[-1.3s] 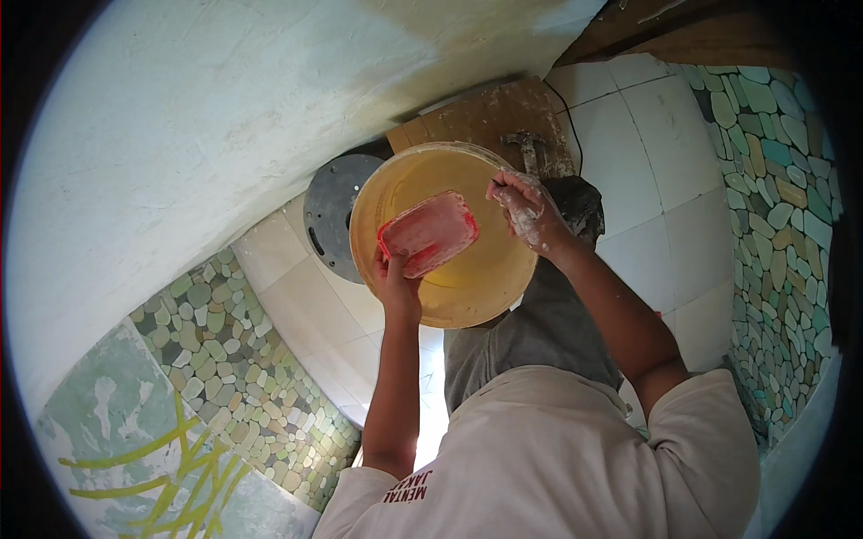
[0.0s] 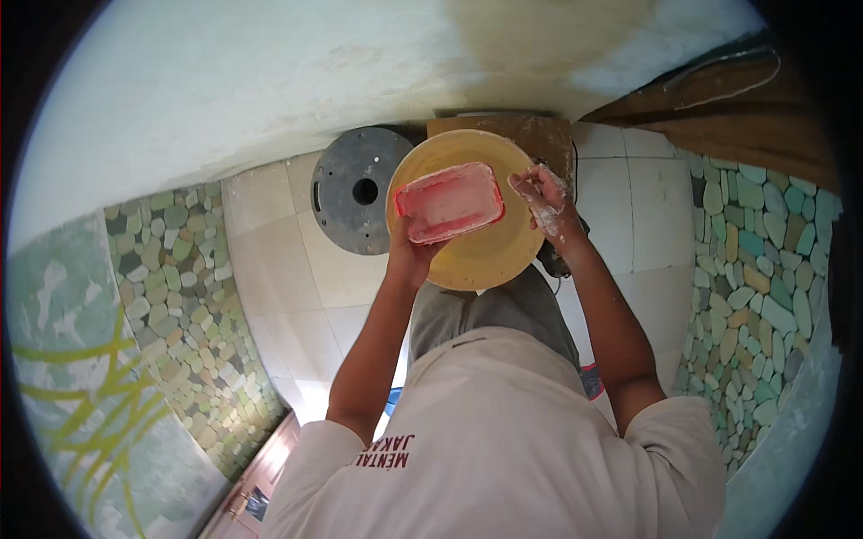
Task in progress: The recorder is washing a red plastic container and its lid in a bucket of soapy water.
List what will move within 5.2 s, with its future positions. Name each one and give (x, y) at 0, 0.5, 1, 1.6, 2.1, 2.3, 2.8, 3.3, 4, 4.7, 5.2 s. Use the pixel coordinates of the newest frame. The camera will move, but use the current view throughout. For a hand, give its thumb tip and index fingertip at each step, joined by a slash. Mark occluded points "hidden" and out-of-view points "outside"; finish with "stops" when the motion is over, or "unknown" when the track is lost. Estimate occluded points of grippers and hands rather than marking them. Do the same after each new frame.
red plastic container: (449, 203) (430, 216) (422, 219) (428, 220) (462, 198) (476, 196) (470, 203) (475, 205) stops
left hand: (407, 207)/(426, 194) (382, 229)/(406, 212) (374, 236)/(398, 215) (378, 236)/(403, 215) (440, 210)/(429, 194) (448, 205)/(448, 195) (435, 208)/(446, 200) (439, 211)/(444, 209) (442, 211)/(447, 210) (440, 208)/(445, 206) (443, 211)/(449, 212)
right hand: (515, 177)/(521, 183) (520, 168)/(508, 179) (497, 193)/(491, 194) (504, 185)/(505, 177) (549, 178)/(549, 171) (566, 186)/(563, 180) (512, 192)/(524, 187) (502, 196)/(504, 186) (497, 199)/(506, 201) stops

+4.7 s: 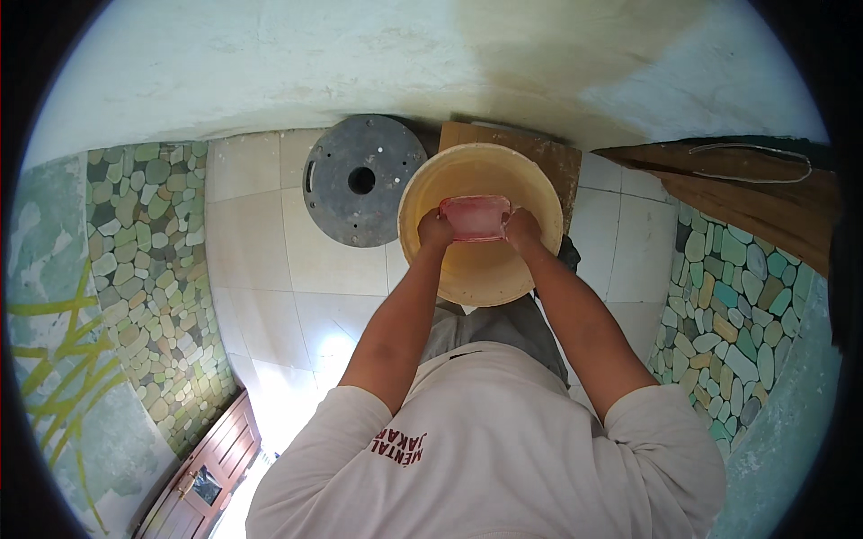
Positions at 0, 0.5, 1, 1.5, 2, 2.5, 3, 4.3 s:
left hand: (442, 213)/(446, 213) (442, 216)/(447, 219) (445, 221)/(448, 223) (448, 222)/(449, 223) (446, 222)/(448, 222) (444, 208)/(442, 202) (435, 221)/(430, 197) (403, 242)/(419, 211)
right hand: (504, 214)/(510, 217) (504, 219)/(507, 222) (506, 222)/(509, 224) (504, 223)/(509, 224) (503, 224)/(509, 224) (512, 215)/(517, 212) (538, 204)/(542, 207) (550, 217)/(545, 219)

